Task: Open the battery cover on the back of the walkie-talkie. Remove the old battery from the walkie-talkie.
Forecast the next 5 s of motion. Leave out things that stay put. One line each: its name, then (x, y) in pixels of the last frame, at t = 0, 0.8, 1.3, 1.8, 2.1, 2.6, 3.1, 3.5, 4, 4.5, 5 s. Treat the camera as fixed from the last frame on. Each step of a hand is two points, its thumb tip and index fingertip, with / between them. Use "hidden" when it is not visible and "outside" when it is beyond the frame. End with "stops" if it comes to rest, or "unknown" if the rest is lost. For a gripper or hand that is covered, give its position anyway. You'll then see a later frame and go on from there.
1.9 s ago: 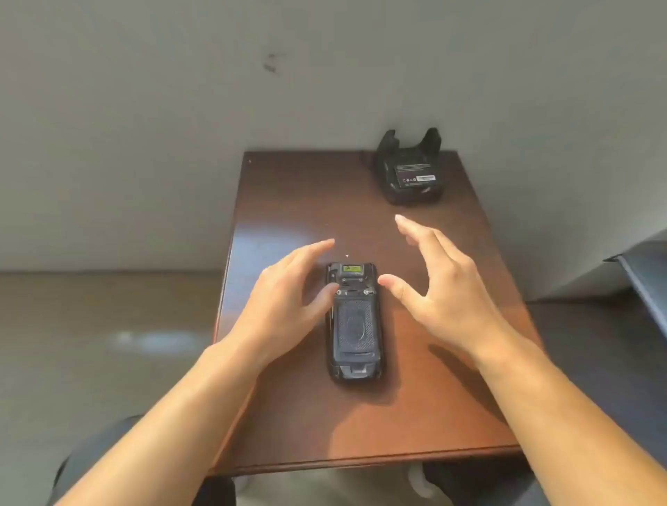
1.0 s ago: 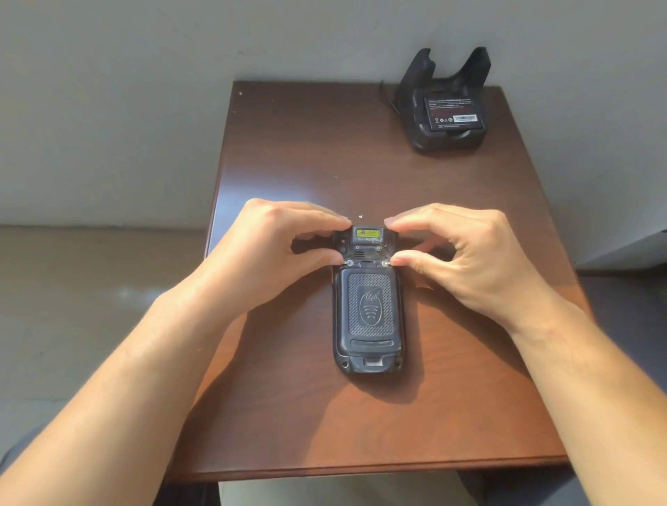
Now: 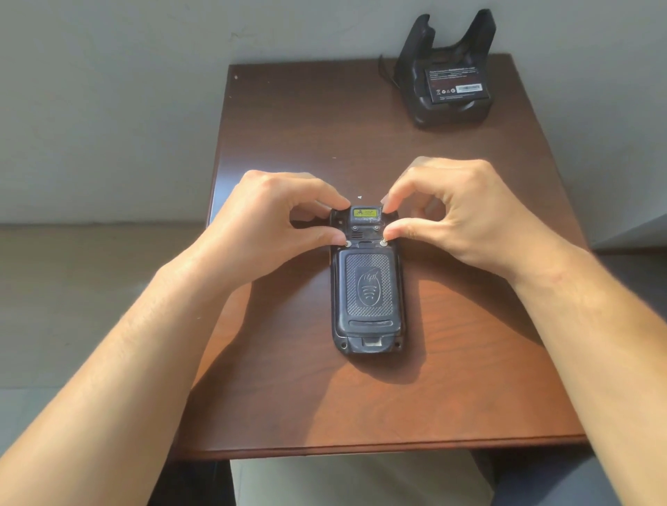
black textured battery cover: (370, 289) (370, 289) (370, 289) (370, 289) (370, 289) (370, 289) (366, 288) (373, 287) (458, 268) (452, 286) (431, 300)
left hand: (345, 239)/(344, 204) (348, 229)/(342, 201) (340, 221)/(332, 213) (345, 227)/(328, 214) (345, 223)/(341, 186) (347, 221)/(344, 196) (348, 220)/(344, 197) (348, 218)/(345, 197) (343, 219)/(347, 201) (342, 218)/(342, 198) (343, 219)/(342, 203)
right hand: (383, 232)/(391, 211) (386, 233)/(392, 213) (386, 233)/(392, 212) (387, 232)/(392, 211) (366, 286)/(362, 218) (349, 374)/(324, 253) (361, 346)/(328, 256) (384, 264)/(352, 236) (458, 236)/(434, 214) (447, 257)/(425, 241) (374, 328)/(356, 258)

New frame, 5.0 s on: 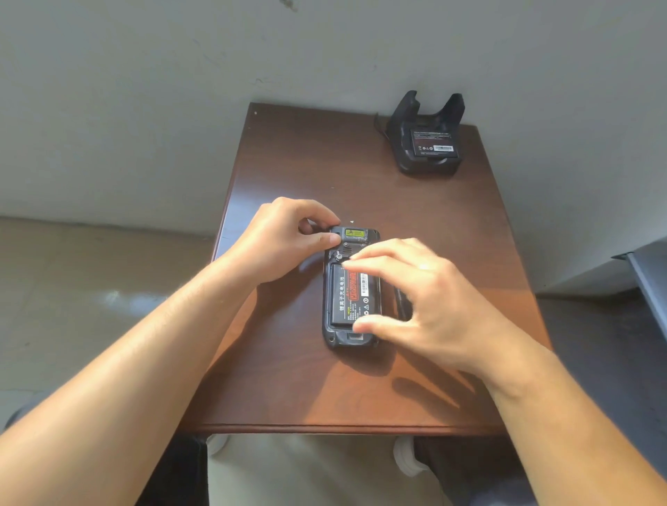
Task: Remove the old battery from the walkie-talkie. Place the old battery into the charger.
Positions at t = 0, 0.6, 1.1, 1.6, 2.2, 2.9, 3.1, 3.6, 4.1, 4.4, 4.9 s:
black battery with red and white label: (354, 294) (352, 293) (350, 294) (348, 295) (345, 297) (355, 297) (358, 297) (355, 297) (394, 203) (422, 199) (415, 200)
right hand: (358, 323)/(348, 266) (357, 322)/(335, 248) (357, 321)/(338, 257) (358, 323)/(330, 248) (353, 316)/(324, 255) (354, 316)/(334, 287) (356, 319)/(335, 288) (354, 322)/(332, 290) (385, 226)/(383, 194) (402, 209)/(436, 185) (398, 208)/(438, 188)

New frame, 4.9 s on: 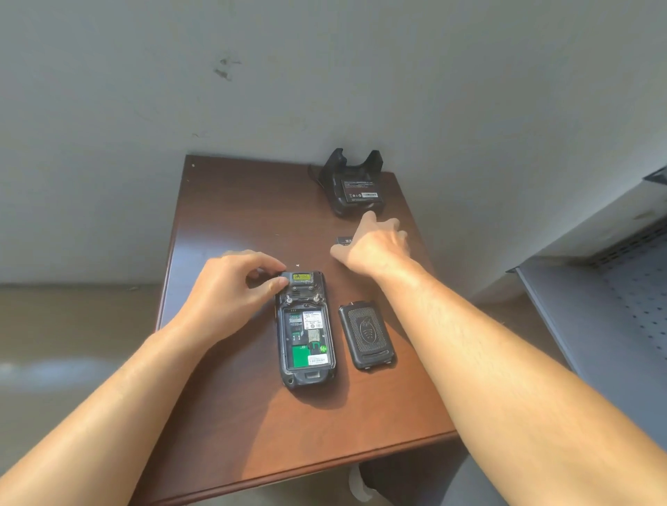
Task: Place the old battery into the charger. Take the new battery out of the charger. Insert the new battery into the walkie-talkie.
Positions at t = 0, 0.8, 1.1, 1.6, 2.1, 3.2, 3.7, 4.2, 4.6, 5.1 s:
black battery with dark red label: (361, 191) (361, 191) (357, 186) (359, 189) (358, 179) (305, 317) stops
left hand: (284, 280)/(285, 268) (292, 278)/(276, 241) (292, 275)/(277, 243) (293, 276)/(278, 245) (293, 276)/(278, 243) (273, 266)/(282, 243) stops
right hand: (337, 249)/(369, 228) (345, 180)/(371, 175) (349, 191)/(350, 177) (366, 197)/(360, 185) (365, 196)/(354, 172) (319, 308)/(296, 316) (315, 311)/(299, 270) (302, 332)/(302, 296) (301, 333)/(301, 299) (302, 329)/(308, 280)

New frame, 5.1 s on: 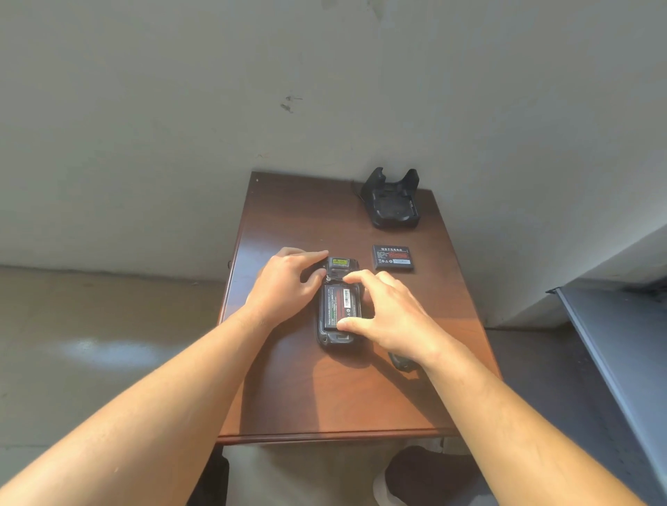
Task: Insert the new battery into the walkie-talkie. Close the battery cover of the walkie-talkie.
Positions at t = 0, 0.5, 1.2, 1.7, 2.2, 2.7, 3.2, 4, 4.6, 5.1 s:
black textured battery cover: (402, 360) (399, 338) (350, 297) (343, 302) (341, 306) stops
left hand: (321, 268)/(326, 248) (320, 268)/(326, 249) (320, 268)/(326, 250) (319, 268)/(325, 252) (317, 261)/(327, 252) (323, 284)/(325, 269) (330, 287)/(330, 278) (330, 286)/(328, 277) (329, 289)/(323, 283) (303, 275)/(318, 245)
right hand: (338, 319)/(345, 280) (395, 367)/(383, 301) (365, 280)/(362, 271) (351, 282)/(347, 273) (341, 298)/(337, 275) (343, 300)/(350, 278) (343, 299)/(353, 280) (343, 298)/(358, 279) (345, 297)/(360, 278) (396, 266)/(390, 230)

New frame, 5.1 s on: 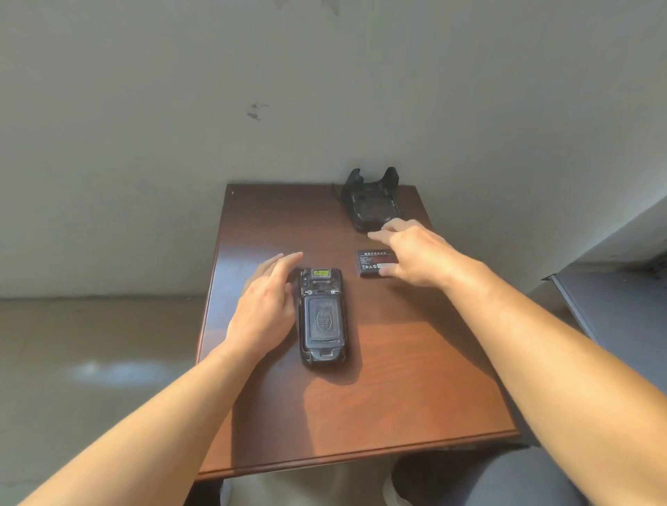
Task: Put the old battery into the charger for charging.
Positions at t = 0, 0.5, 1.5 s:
black battery with red and white label: (376, 262) (378, 239) (380, 202)
left hand: (283, 289)/(297, 257) (273, 299)/(288, 252) (286, 296)/(295, 263)
right hand: (380, 271)/(372, 233) (377, 254)/(369, 230) (382, 214)/(371, 191)

